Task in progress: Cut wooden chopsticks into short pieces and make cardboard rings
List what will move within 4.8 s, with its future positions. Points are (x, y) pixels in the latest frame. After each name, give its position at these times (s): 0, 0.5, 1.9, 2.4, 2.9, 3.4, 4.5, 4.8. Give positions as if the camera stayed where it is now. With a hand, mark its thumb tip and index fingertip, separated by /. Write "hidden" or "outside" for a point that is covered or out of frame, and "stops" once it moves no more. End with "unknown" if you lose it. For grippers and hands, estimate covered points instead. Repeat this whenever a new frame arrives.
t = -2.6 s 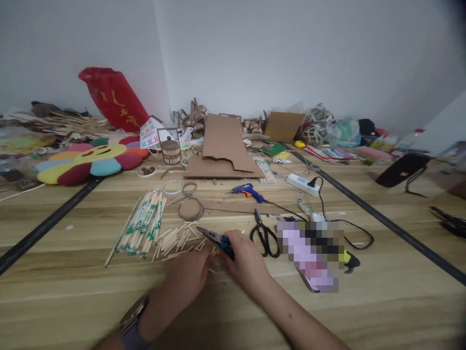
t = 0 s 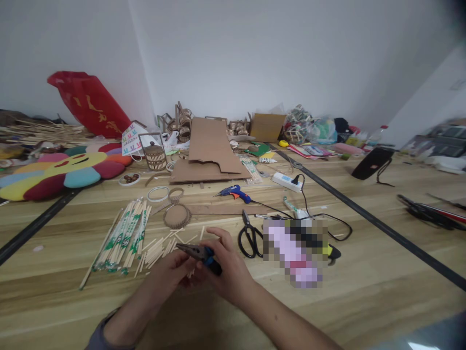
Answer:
blue-handled pliers: (205, 256) (191, 269) (221, 251) (214, 258) (211, 259) (212, 259) (207, 258) (207, 260)
partly cut wooden chopstick: (200, 242) (201, 243) (190, 240) (199, 249) stops
short wooden measuring stick: hidden hidden (182, 253) (190, 259) (192, 260) (192, 262) (187, 259) (189, 259)
left hand: (203, 259)/(199, 269) (201, 264)/(205, 261) (194, 248)/(191, 258) (200, 261)/(199, 269) (203, 259)/(203, 270) (203, 260)/(204, 272) (198, 257)/(197, 272) (199, 256)/(201, 270)
right hand: (201, 268)/(197, 247) (191, 280)/(188, 254) (224, 265)/(215, 262) (214, 274)/(211, 274) (213, 275)/(209, 276) (215, 277)/(209, 277) (211, 280)/(204, 275) (212, 284)/(202, 275)

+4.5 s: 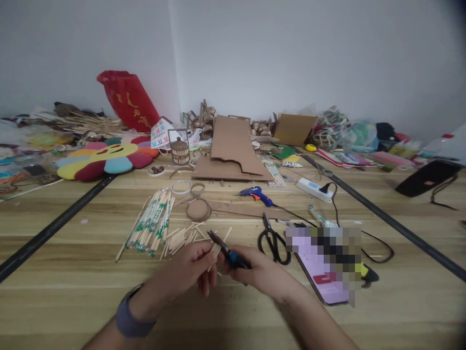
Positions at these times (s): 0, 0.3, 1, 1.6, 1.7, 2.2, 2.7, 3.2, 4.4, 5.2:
blue-handled pliers: (230, 255) (231, 257) (228, 254) (237, 247) (234, 248) (231, 246) (232, 259) (232, 250) (230, 265) (248, 234)
partly cut wooden chopstick: (222, 244) (223, 246) (221, 244) (223, 249) (223, 253) (220, 254) hidden hidden hidden hidden
left hand: (225, 252)/(221, 266) (225, 251)/(224, 265) (222, 249)/(220, 264) (222, 253)/(221, 265) (220, 255)/(222, 261) (213, 259)/(213, 266) (229, 257)/(224, 269) (228, 255)/(220, 273) (224, 255)/(232, 265) (173, 210)/(173, 225)
right hand: (234, 277)/(227, 271) (236, 281)/(225, 270) (229, 272)/(223, 267) (233, 250)/(227, 243) (233, 252)/(229, 248) (238, 252)/(236, 250) (221, 282)/(222, 270) (219, 271)/(222, 251) (225, 288)/(218, 273) (236, 241)/(238, 237)

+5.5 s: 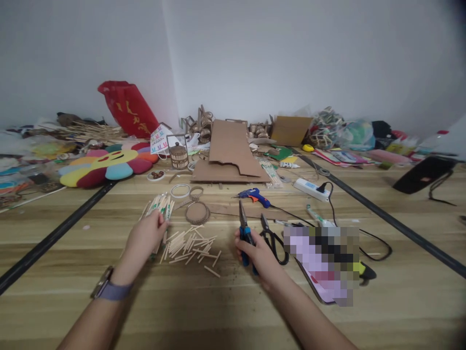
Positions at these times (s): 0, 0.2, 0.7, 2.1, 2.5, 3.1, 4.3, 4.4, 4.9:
blue-handled pliers: (245, 231) (243, 235) (243, 236) (219, 271) (237, 290) (330, 201) (244, 244) (243, 244) (252, 233)
short wooden measuring stick: hidden hidden hidden hidden hidden hidden (212, 256) (208, 247) (218, 253)
green-printed chopstick wrapper: hidden hidden (185, 202) (224, 311) outside hidden hidden hidden hidden
wooden chopstick: hidden hidden (186, 197) (210, 272) (181, 251) (209, 274) (243, 245) stops
wooden chopstick: hidden hidden (185, 197) (213, 270) (185, 253) (213, 280) (243, 250) stops
left hand: (167, 221)/(163, 226) (167, 226)/(165, 227) (179, 221)/(176, 229) (205, 235)/(198, 248) (174, 220)/(173, 227) (197, 233)/(196, 240) (208, 253)/(213, 261) (206, 249)/(207, 256) (221, 256)/(227, 265)
right hand: (234, 240)/(235, 236) (231, 242)/(233, 238) (232, 238)/(232, 236) (214, 285)/(224, 286) (244, 306)/(250, 310) (331, 207)/(335, 206) (246, 251)/(246, 254) (245, 251)/(246, 253) (239, 237)/(239, 240)

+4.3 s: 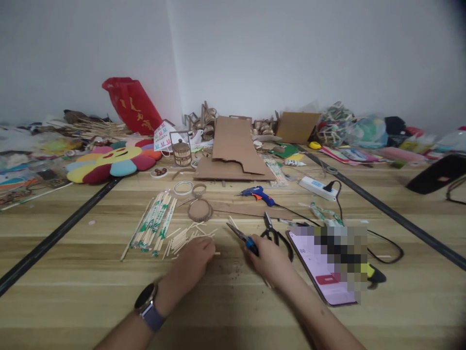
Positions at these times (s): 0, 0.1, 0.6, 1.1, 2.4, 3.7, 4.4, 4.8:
blue-handled pliers: (247, 242) (246, 242) (256, 232) (248, 240) (236, 263) (232, 270) stops
short wooden measuring stick: (215, 254) (211, 244) (221, 251) (224, 262) (205, 253) (219, 267) stops
wooden chopstick: (246, 243) (246, 243) (246, 240) (230, 234) (214, 228) (234, 244) stops
left hand: (211, 251)/(215, 258) (208, 247)/(210, 254) (223, 254)/(229, 263) (230, 258)/(230, 274) (215, 247)/(217, 257) (228, 268)/(228, 286) (226, 267)/(225, 287) (223, 269)/(222, 287)
right hand: (249, 249)/(250, 252) (248, 250)/(249, 252) (242, 236)/(243, 238) (231, 248)/(234, 240) (241, 282)/(233, 278) (239, 293)/(234, 289) (238, 292)/(235, 286) (235, 287)/(228, 285)

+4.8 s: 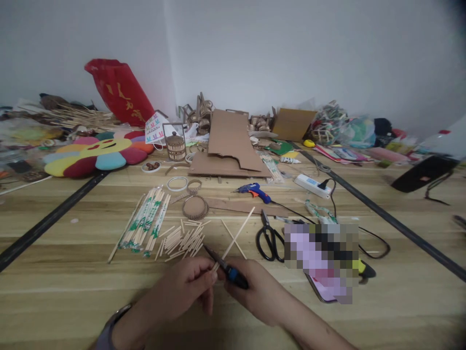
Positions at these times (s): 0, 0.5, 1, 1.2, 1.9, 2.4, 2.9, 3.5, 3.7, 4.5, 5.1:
blue-handled pliers: (229, 271) (231, 269) (229, 268) (229, 268) (230, 269) (244, 247) (234, 250) (231, 252) (244, 245) (228, 267) (220, 259)
wooden chopstick: (234, 242) (232, 241) (232, 242) (234, 241) (235, 241) (217, 218) (241, 245) (245, 247) (247, 239) (234, 253) (214, 237)
left hand: (221, 271)/(219, 290) (219, 262)/(222, 281) (220, 263)/(216, 286) (221, 263)/(215, 285) (221, 264)/(213, 287) (206, 244)/(207, 259) (217, 263)/(216, 275) (211, 267)/(212, 279) (217, 257)/(217, 276) (230, 272)/(228, 294) (222, 265)/(221, 262)
right hand: (232, 288)/(225, 287) (235, 294)/(227, 285) (235, 295)/(226, 286) (235, 294)/(225, 286) (232, 285)/(222, 284) (236, 254)/(234, 255) (233, 254)/(231, 249) (233, 256)/(233, 256) (236, 249)/(237, 254) (232, 275)/(216, 250) (217, 276)/(218, 240)

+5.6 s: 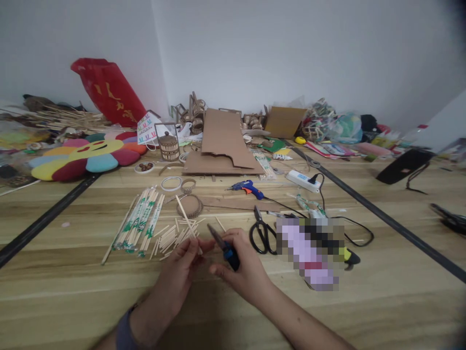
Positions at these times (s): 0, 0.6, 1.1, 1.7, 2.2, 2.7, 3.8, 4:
blue-handled pliers: (226, 250) (213, 258) (221, 247) (222, 250) (220, 255) stops
short wooden measuring stick: hidden hidden (180, 230) (196, 248) (201, 257) (202, 258) (198, 254) (199, 253)
wooden chopstick: (189, 225) (200, 229) (181, 215) (203, 227) (212, 239) stops
left hand: (203, 239)/(205, 247) (210, 247)/(210, 258) (196, 234)/(198, 242) (208, 246)/(205, 257) (215, 255)/(212, 266) (216, 258)/(212, 269) (210, 252)/(207, 265) (211, 250)/(209, 267)
right hand: (207, 267)/(218, 247) (210, 278)/(202, 261) (229, 275)/(217, 259) (237, 277)/(223, 265) (235, 282)/(215, 265) (236, 284)/(216, 268) stops

